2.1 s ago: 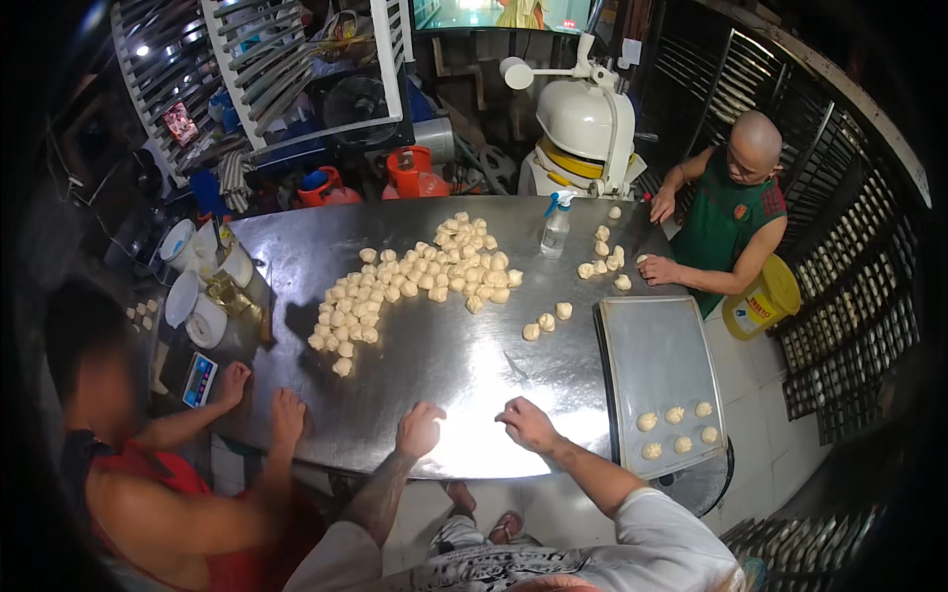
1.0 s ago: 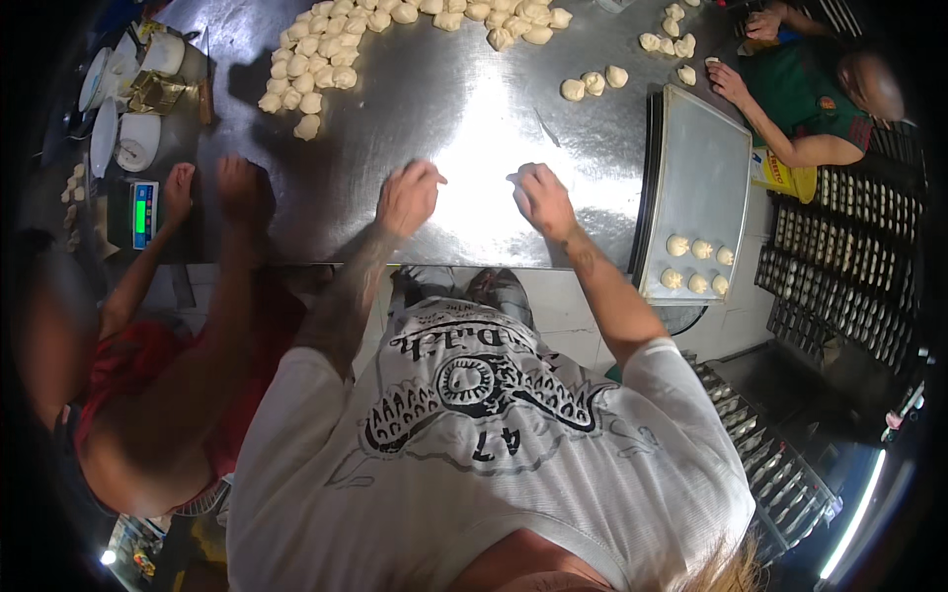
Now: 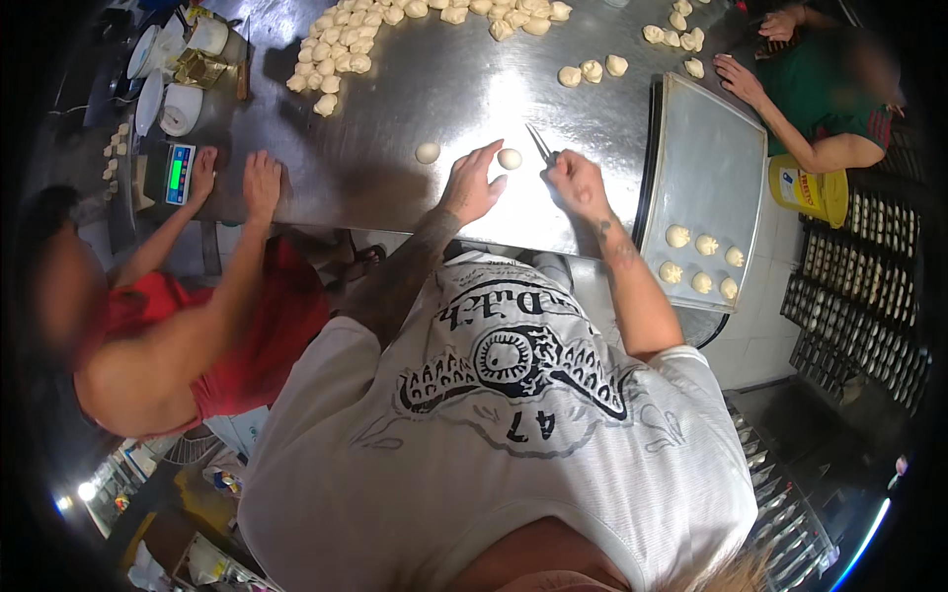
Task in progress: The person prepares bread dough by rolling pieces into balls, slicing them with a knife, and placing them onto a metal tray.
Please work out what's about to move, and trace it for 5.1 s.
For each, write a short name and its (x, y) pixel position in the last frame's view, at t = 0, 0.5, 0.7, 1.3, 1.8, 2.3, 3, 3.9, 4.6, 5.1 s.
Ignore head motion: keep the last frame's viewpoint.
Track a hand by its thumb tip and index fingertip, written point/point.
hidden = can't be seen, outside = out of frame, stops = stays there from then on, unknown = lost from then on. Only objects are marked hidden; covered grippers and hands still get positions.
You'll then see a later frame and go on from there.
small knife: (542, 147) (536, 204) (523, 163) (544, 212) (457, 181) (435, 146) (556, 140) stops
dough ball: (510, 158) (515, 165) (514, 169) (516, 171) (520, 171) (520, 171) (502, 173) (717, 222) stops
dough ball: (427, 152) (427, 152) (427, 152) (427, 152) (443, 154) (446, 162) (449, 169) (685, 204) stops
left hand: (504, 175)/(501, 148) (512, 181)/(508, 158) (518, 182)/(512, 162) (517, 197)/(508, 158) (449, 167)/(436, 146) (451, 173)/(444, 150) (453, 177)/(443, 157) (590, 182)/(612, 166) (375, 45)/(367, 32) (429, 136)/(421, 125)
right hand: (547, 174)/(556, 177) (546, 215)/(535, 193) (535, 190)/(527, 168) (559, 226)/(549, 204) (476, 192)/(466, 169) (462, 181)/(454, 155) (506, 184)/(507, 159) (573, 207)/(574, 167) (420, 104)/(423, 93) (505, 165)/(504, 147)

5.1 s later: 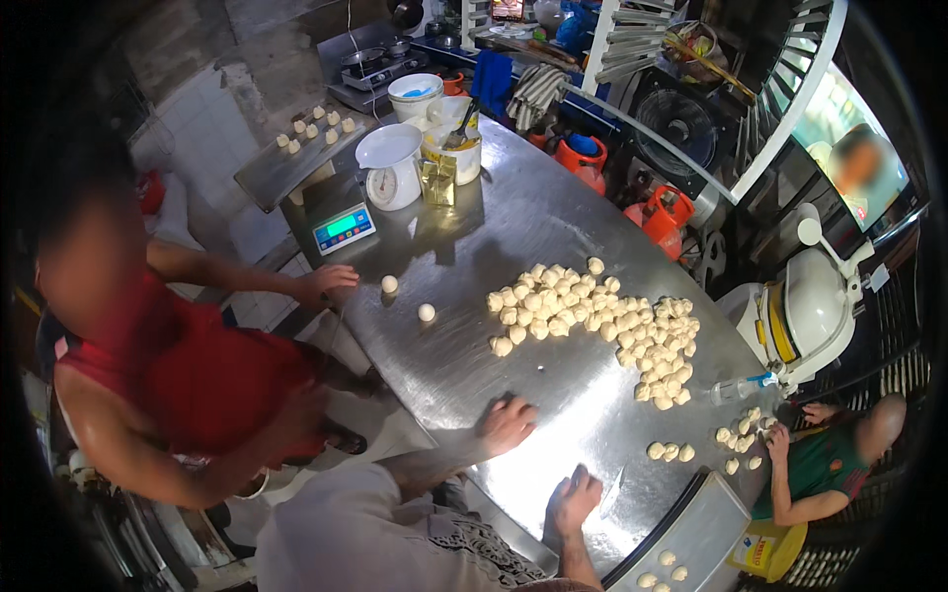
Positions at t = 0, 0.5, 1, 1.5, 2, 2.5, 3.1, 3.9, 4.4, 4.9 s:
left hand: (538, 423)/(540, 410) (551, 424)/(555, 418) (528, 437)/(537, 434) (516, 440)/(525, 438) (526, 435)/(538, 431) (546, 423)/(556, 421) (525, 439)/(527, 439) (527, 440)/(531, 441) (518, 446)/(523, 445) (520, 456)/(520, 454)
right hand: (570, 479)/(579, 467) (565, 452)/(566, 441) (563, 473)/(563, 461) (566, 489)/(562, 479) (575, 472)/(570, 462) (572, 460)/(570, 450) (576, 486)/(571, 479) (575, 483)/(573, 476) (575, 483)/(573, 473) (574, 489)/(574, 482)

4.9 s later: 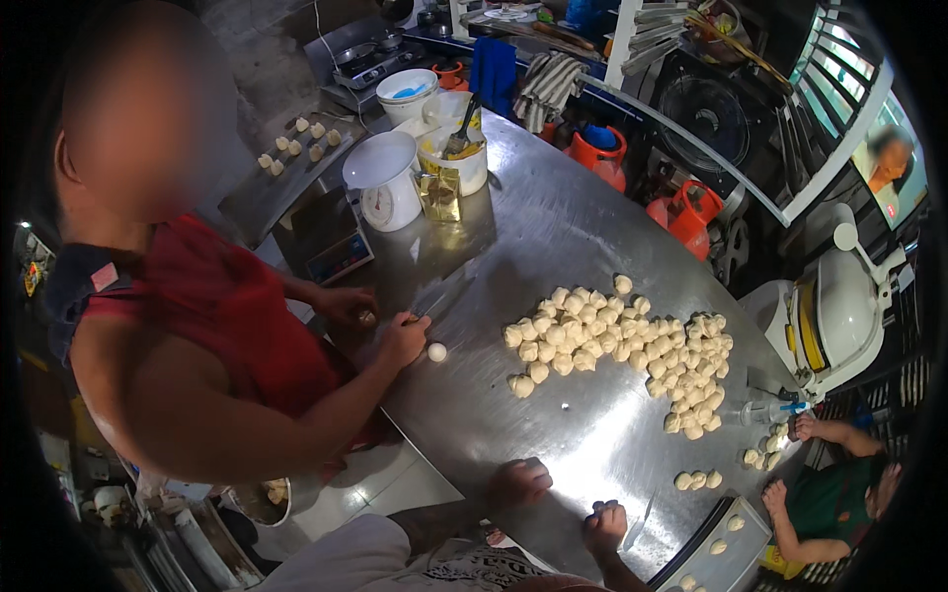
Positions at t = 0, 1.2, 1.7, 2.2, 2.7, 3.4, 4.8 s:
left hand: (541, 488)/(541, 486) (540, 480)/(546, 475) (525, 477)/(530, 478) (540, 466)/(547, 465) (552, 458)/(557, 457) (550, 454)/(557, 452) (562, 466)/(565, 467)
right hand: (596, 516)/(596, 509) (597, 511)/(598, 503) (587, 519)/(588, 508) (597, 510)/(596, 502) (600, 485)/(602, 480) (602, 491)/(601, 484) (595, 500)/(595, 489)

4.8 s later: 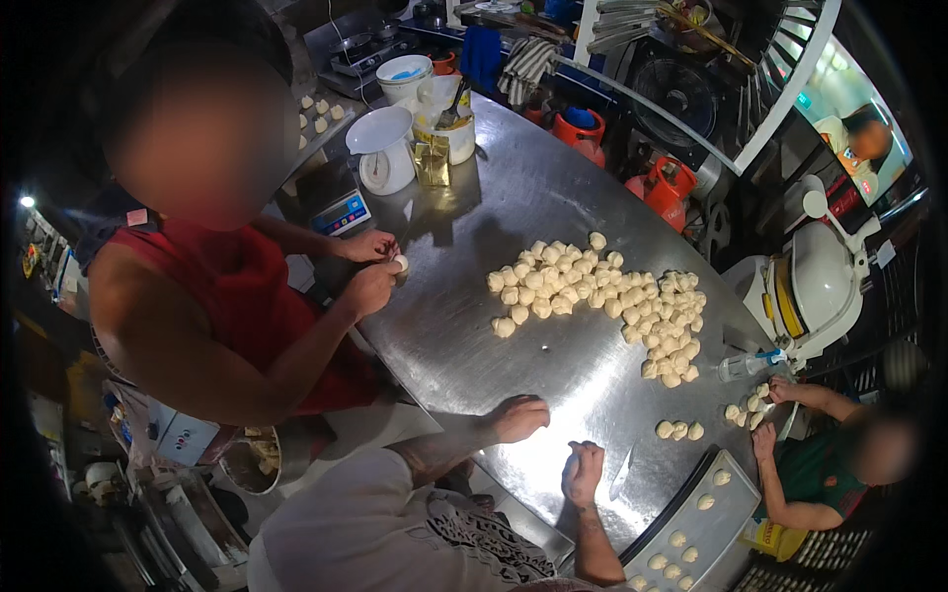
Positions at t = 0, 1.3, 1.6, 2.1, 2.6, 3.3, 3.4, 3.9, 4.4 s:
small knife: (621, 469) (631, 458) (607, 470) (598, 472) (577, 458) (545, 438) (546, 423) (542, 395) hidden
left hand: (545, 414)/(548, 415) (542, 409)/(550, 397) (569, 449)/(577, 424) (576, 451)/(584, 434) (575, 456)/(582, 439) (533, 410)/(534, 388) (532, 413)/(534, 392) (527, 418)/(533, 397) (534, 413)/(538, 394)
right hand: (579, 448)/(577, 436) (608, 463)/(624, 466) (589, 478)/(594, 478) (587, 483)/(594, 462) (587, 470)/(594, 452) (544, 448)/(548, 428) (544, 442)/(549, 422) (545, 431)/(545, 409) (598, 457)/(615, 445)

